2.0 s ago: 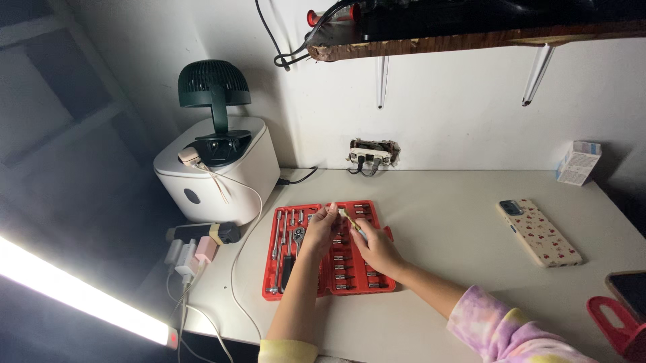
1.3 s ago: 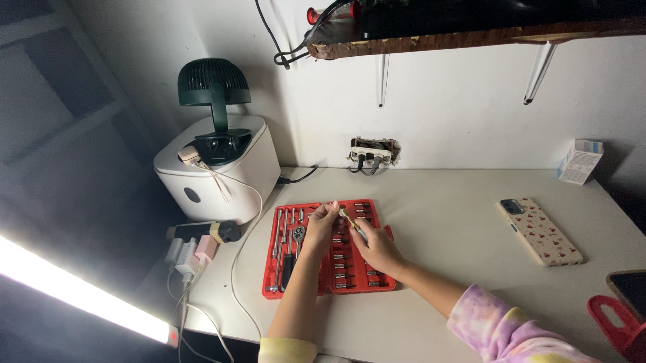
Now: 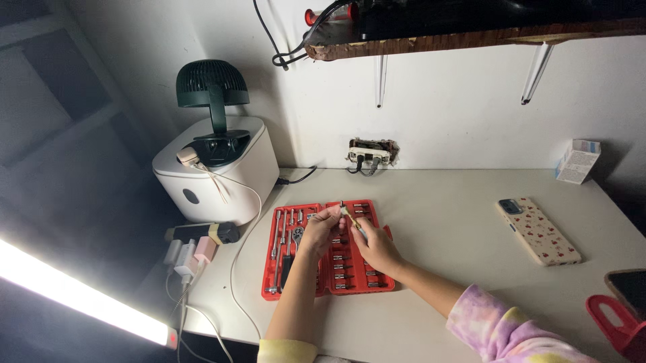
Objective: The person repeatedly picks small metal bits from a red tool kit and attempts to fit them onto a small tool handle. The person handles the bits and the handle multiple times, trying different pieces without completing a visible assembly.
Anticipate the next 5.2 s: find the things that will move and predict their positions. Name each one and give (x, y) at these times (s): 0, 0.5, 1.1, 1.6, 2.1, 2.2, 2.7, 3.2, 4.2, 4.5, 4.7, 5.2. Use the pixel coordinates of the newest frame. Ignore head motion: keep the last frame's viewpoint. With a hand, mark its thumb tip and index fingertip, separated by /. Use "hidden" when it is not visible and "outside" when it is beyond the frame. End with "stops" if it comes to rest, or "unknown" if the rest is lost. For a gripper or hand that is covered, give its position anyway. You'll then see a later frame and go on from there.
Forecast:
small metal bit socket: (341, 209) (340, 208) (341, 210) (334, 206) (342, 231) hidden hidden hidden hidden hidden hidden hidden
left hand: (338, 211)/(344, 210) (337, 209)/(344, 211) (338, 210)/(344, 211) (330, 206)/(338, 210) (345, 230)/(344, 224) (343, 237)/(346, 231) (347, 242)/(344, 237) (344, 243)/(345, 237) (339, 249)/(344, 242) (340, 250)/(342, 240) (339, 250)/(341, 239) (345, 259)/(342, 247)
right hand: (353, 231)/(353, 226) (351, 232)/(351, 227) (353, 231)/(352, 227) (352, 232)/(354, 229) (359, 222)/(360, 220) (357, 221)/(358, 219) (347, 239)/(352, 230) (347, 239)/(353, 231) (345, 248)/(353, 238) (345, 249)/(350, 238) (345, 249)/(351, 236) (348, 234)/(358, 230)

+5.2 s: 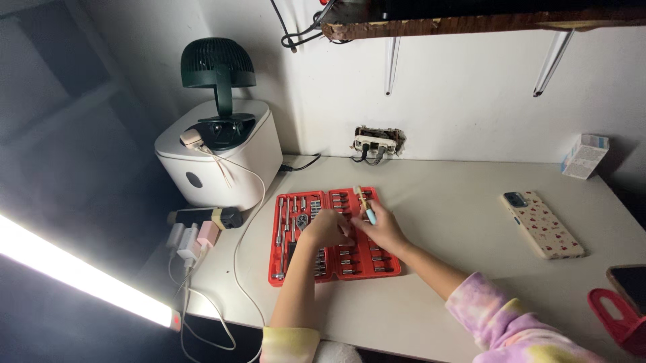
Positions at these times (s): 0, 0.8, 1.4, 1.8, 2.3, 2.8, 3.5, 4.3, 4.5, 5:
small brush with light blue handle: (366, 207) (365, 209) (353, 214) (354, 210) (357, 207) stops
left hand: (348, 245)/(345, 234) (350, 229)/(351, 230) (330, 192)/(335, 193) (330, 192)/(335, 194) (338, 196)/(345, 191) (339, 196)/(342, 186) (345, 202)/(345, 190) stops

